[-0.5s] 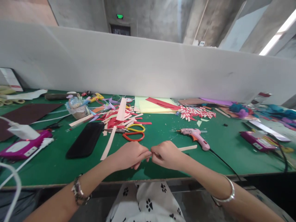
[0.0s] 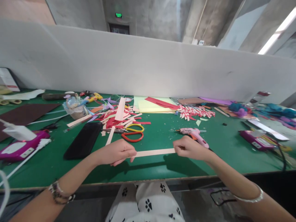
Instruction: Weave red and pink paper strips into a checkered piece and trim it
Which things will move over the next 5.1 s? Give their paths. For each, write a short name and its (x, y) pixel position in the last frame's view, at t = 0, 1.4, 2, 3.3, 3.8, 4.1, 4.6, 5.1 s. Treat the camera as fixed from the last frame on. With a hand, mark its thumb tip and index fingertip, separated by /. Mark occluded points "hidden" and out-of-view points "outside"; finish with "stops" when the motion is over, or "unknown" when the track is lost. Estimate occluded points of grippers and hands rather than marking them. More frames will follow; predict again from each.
long pale pink paper strip: (152, 152) (146, 150) (149, 140) (141, 148) (144, 147) stops
left hand: (138, 153)/(129, 165) (139, 148)/(137, 154) (115, 140)/(118, 139) (133, 147)/(128, 156) (139, 146)/(133, 154) (143, 148)/(139, 152) (120, 143)/(117, 150) (145, 149)/(145, 145)
right hand: (179, 150)/(183, 153) (158, 149)/(165, 157) (175, 145)/(178, 151) (180, 143)/(181, 148) (153, 146)/(155, 150) (146, 149)/(151, 152) (165, 143)/(171, 150) (161, 145)/(163, 150)

